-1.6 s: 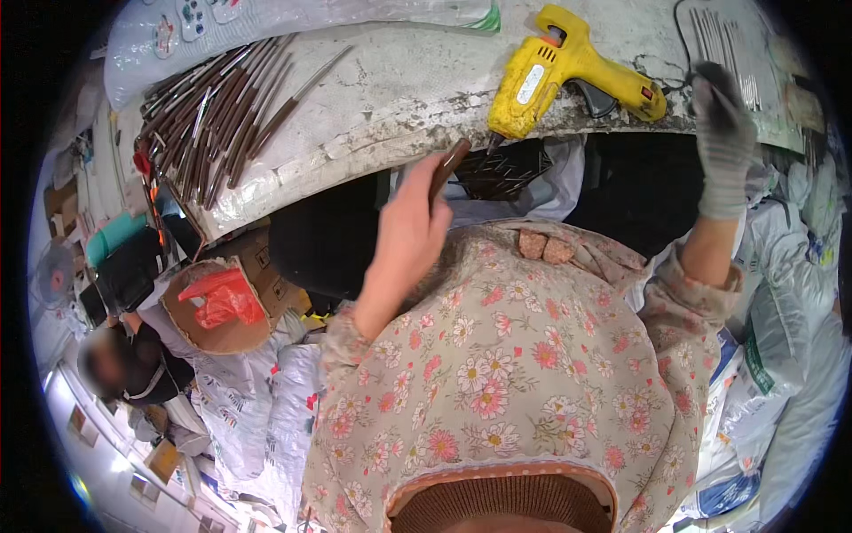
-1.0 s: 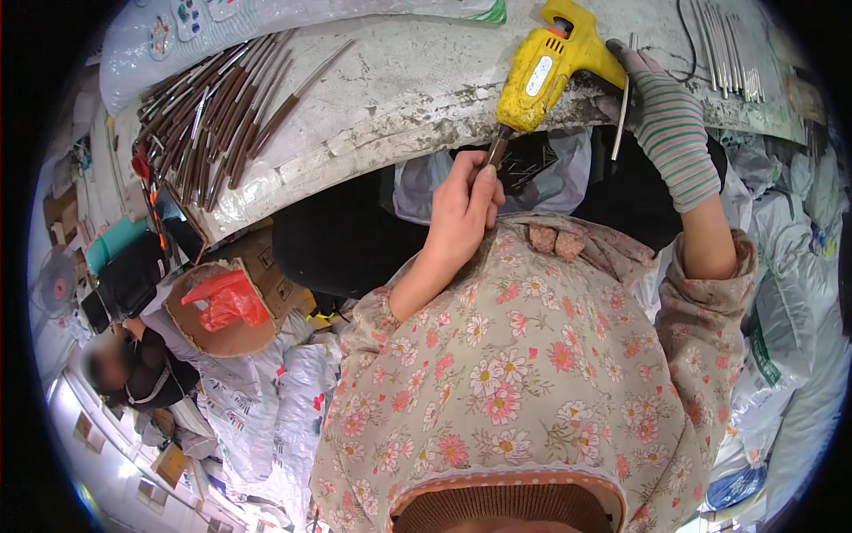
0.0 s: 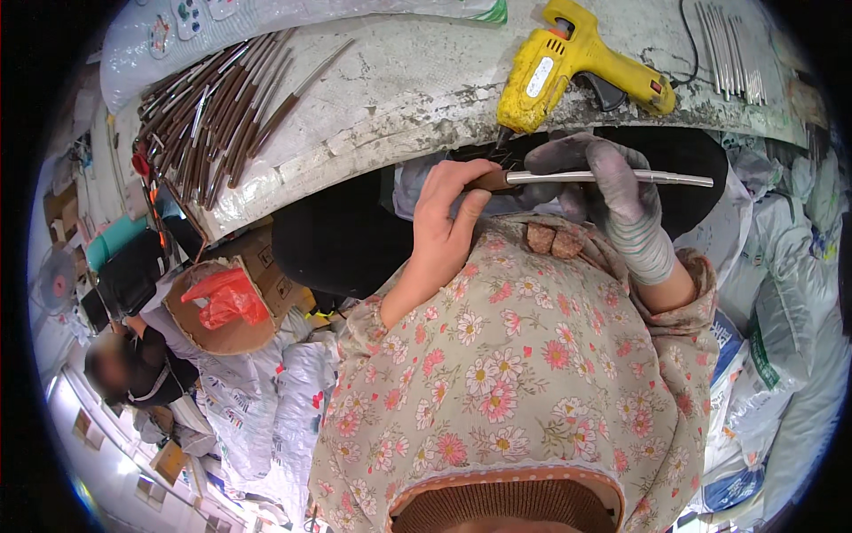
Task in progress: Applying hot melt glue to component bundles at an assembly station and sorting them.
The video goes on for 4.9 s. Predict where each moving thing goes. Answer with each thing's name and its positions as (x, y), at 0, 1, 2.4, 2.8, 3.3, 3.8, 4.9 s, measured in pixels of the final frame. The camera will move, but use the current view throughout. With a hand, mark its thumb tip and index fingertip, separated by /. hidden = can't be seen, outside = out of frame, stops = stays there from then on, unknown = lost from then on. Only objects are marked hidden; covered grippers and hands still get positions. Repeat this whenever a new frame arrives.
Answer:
silver metal rod: hidden hidden (628, 105) (627, 104) (627, 128) (596, 180) hidden
left hand: (489, 191)/(490, 170) outside (473, 183)/(474, 171) (487, 174)/(490, 162) (482, 183)/(485, 161) (475, 190)/(475, 169) outside
right hand: (604, 143)/(539, 160) (606, 170)/(604, 193) (602, 86)/(625, 46) (612, 97)/(620, 46) (593, 106)/(622, 42) (584, 147)/(530, 162) (545, 184)/(551, 211)

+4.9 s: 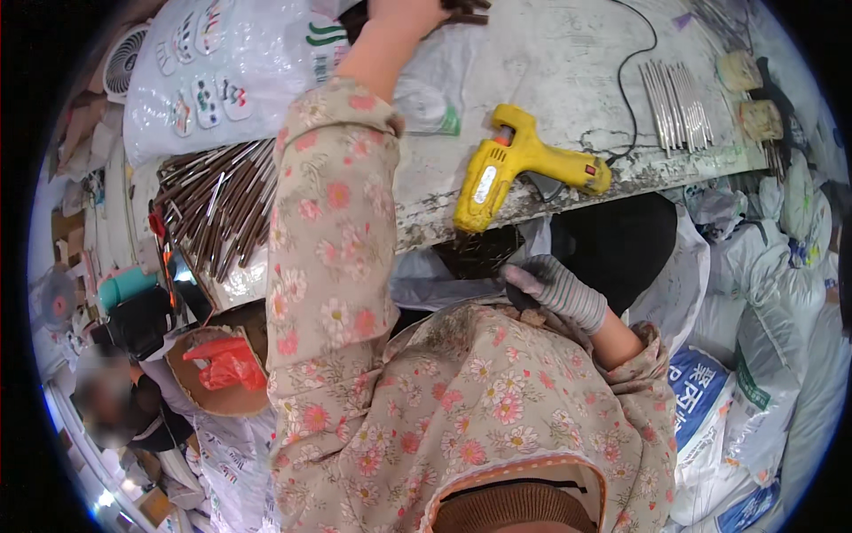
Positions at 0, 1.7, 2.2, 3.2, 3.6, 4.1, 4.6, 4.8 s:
brown tubular handle: hidden (422, 247) (408, 253) (456, 258) (453, 273) (451, 270) hidden hidden
silver metal rod: hidden (653, 181) (583, 187) (573, 185) (539, 267) (540, 254) hidden hidden
left hand: (434, 4)/outside (430, 262)/(417, 240) (404, 271)/(399, 246) (449, 275)/(456, 266) (451, 281)/(455, 263) (453, 282)/(451, 262) (465, 216)/(478, 194) (457, 40)/(457, 38)
right hand: (505, 271)/(514, 293) (609, 146)/(603, 132) (551, 186)/(574, 138) (560, 181)/(563, 135) (541, 243)/(504, 249) (560, 264)/(549, 239) (521, 264)/(504, 280) (579, 228)/(565, 246)

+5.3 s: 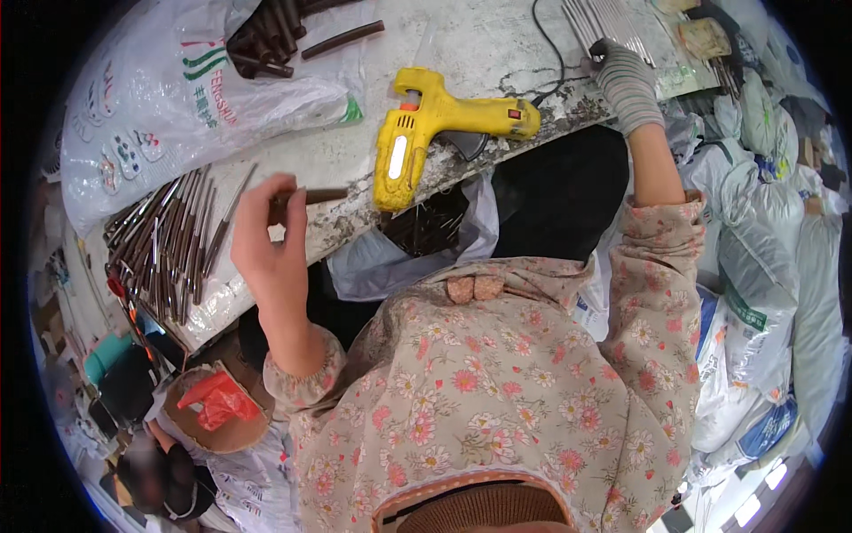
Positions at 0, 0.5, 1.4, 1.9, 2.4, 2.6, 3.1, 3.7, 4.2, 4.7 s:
brown tubular handle: (309, 197) (371, 252) (398, 242) (395, 251) (392, 250) (402, 259) (233, 226) stops
silver metal rod: hidden (555, 135) (494, 141) (457, 230) (458, 214) (455, 227) (265, 179) stops
brown tubular handle: hidden hidden hidden hidden hidden hidden hidden (354, 130) (341, 225) (390, 238)
left hand: (303, 190)/(290, 177) (367, 265)/(358, 242) (391, 261)/(395, 243) (392, 263)/(391, 245) (392, 264)/(384, 242) (402, 275)/(393, 249) (238, 214)/(226, 200) (365, 135)/(366, 110) (335, 261)/(326, 235) (389, 253)/(391, 244)
right hand: (586, 62)/(598, 55) (515, 109)/(511, 80) (482, 138)/(472, 84) (450, 200)/(419, 222) (482, 192)/(476, 198) (463, 222)/(465, 205) (494, 174)/(493, 186) (583, 57)/(598, 46) (588, 62)/(598, 58) (477, 139)/(486, 83)

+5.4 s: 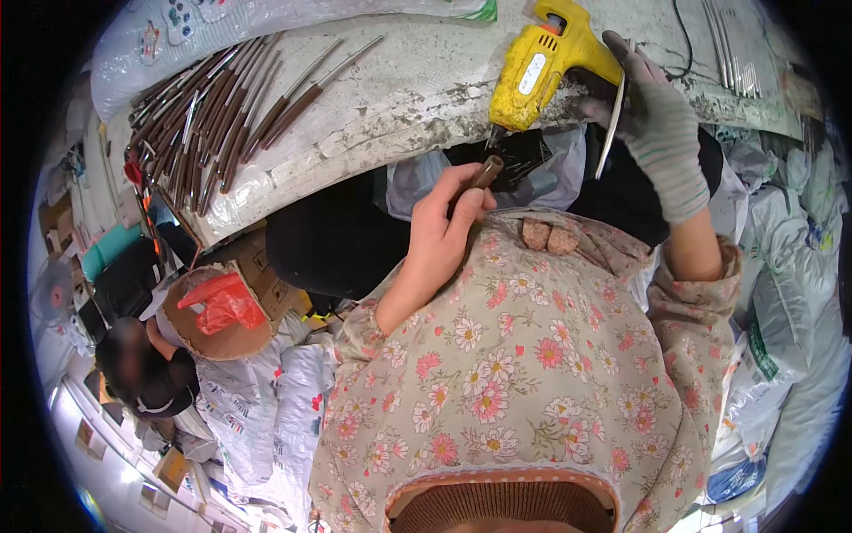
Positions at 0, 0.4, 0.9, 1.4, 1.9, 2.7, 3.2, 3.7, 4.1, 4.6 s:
brown tubular handle: (485, 175) (488, 181) (487, 181) (520, 191) hidden hidden hidden hidden hidden hidden
silver metal rod: (612, 120) (608, 174) (604, 174) (575, 186) hidden hidden hidden hidden hidden hidden
brown tubular handle: hidden hidden hidden hidden hidden (434, 120) (481, 158) (482, 164) (482, 179) (482, 181)
silver metal rod: hidden hidden hidden hidden hidden hidden (609, 100) (616, 103) (618, 175) (603, 174)
left hand: (475, 188)/(480, 172) (484, 192)/(487, 172) (480, 192)/(481, 165) (510, 207)/(513, 175) outside (443, 137)/(437, 106) (476, 174)/(479, 163) (476, 181)/(478, 167) (478, 187)/(484, 168) (478, 193)/(478, 169)
right hand: (594, 100)/(610, 43) (600, 138)/(538, 157) (563, 151)/(522, 165) (540, 178)/(537, 196) (581, 192)/(584, 222) (704, 58)/(714, 59) (591, 95)/(611, 40) (604, 93)/(608, 38) (626, 138)/(550, 150) (615, 150)/(564, 154)

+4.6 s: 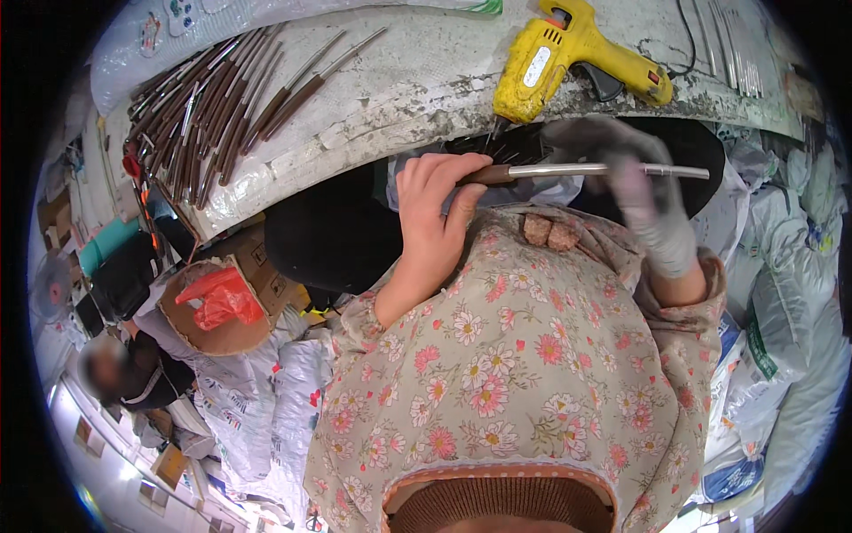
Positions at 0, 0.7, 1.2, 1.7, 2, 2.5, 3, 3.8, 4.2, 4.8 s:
silver metal rod: (607, 169) (443, 79) (417, 53) (389, 28) (372, 14) stops
brown tubular handle: hidden hidden hidden outside (403, 135) (484, 155) (483, 159) (491, 181) (526, 191) hidden
silver metal rod: hidden hidden hidden hidden (700, 119) (619, 98) (623, 105) (613, 182) (589, 191) hidden
left hand: (481, 187)/(481, 162) (375, 125)/(375, 102) outside (464, 1)/outside (396, 148)/(396, 110) (479, 175)/(482, 158) (476, 179)/(481, 163) (488, 191)/(491, 169) (493, 193)/(500, 165) outside
right hand: (622, 144)/(569, 148) (605, 151)/(597, 160) (709, 57)/(719, 58) (708, 59)/(710, 56) (662, 76)/(658, 59) (607, 91)/(624, 40) (605, 88)/(615, 38) (605, 145)/(552, 152) (591, 187)/(587, 165) (620, 162)/(602, 191)

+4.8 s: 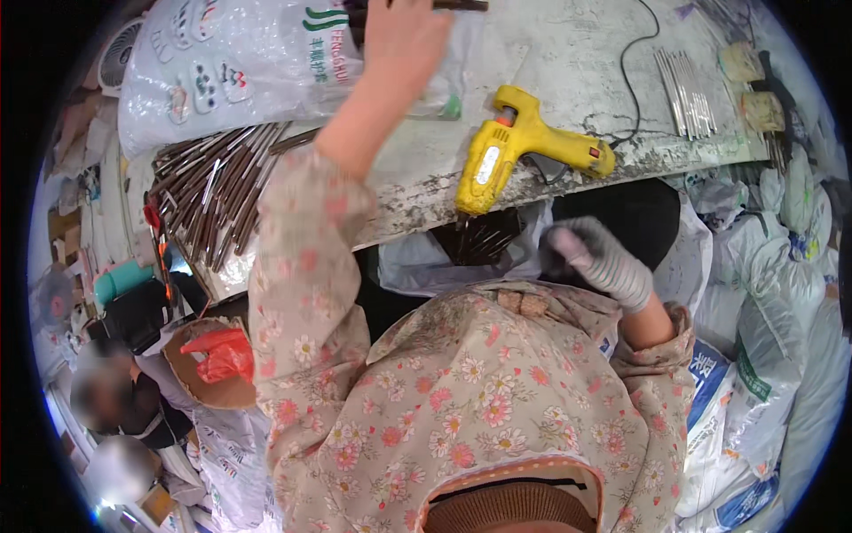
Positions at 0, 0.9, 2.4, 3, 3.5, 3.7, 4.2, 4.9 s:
brown tubular handle: hidden (430, 218) (454, 256) (471, 257) hidden hidden hidden hidden
silver metal rod: hidden (696, 129) (556, 243) (541, 242) hidden hidden hidden hidden
brown tubular handle: hidden hidden hidden hidden hidden hidden (394, 196) (452, 238)
left hand: (437, 32)/(442, 23) (430, 232)/(427, 210) (449, 263)/(452, 245) (462, 268)/(464, 247) (449, 154)/(466, 130) (415, 48)/(427, 37) (397, 200)/(386, 180) (451, 252)/(458, 246)
right hand: (559, 237)/(554, 262) (651, 125)/(652, 117) (549, 219)/(501, 233) (543, 238)/(537, 227) (561, 244)/(552, 272) (635, 138)/(632, 142) (672, 112)/(682, 114) (554, 171)/(565, 118)

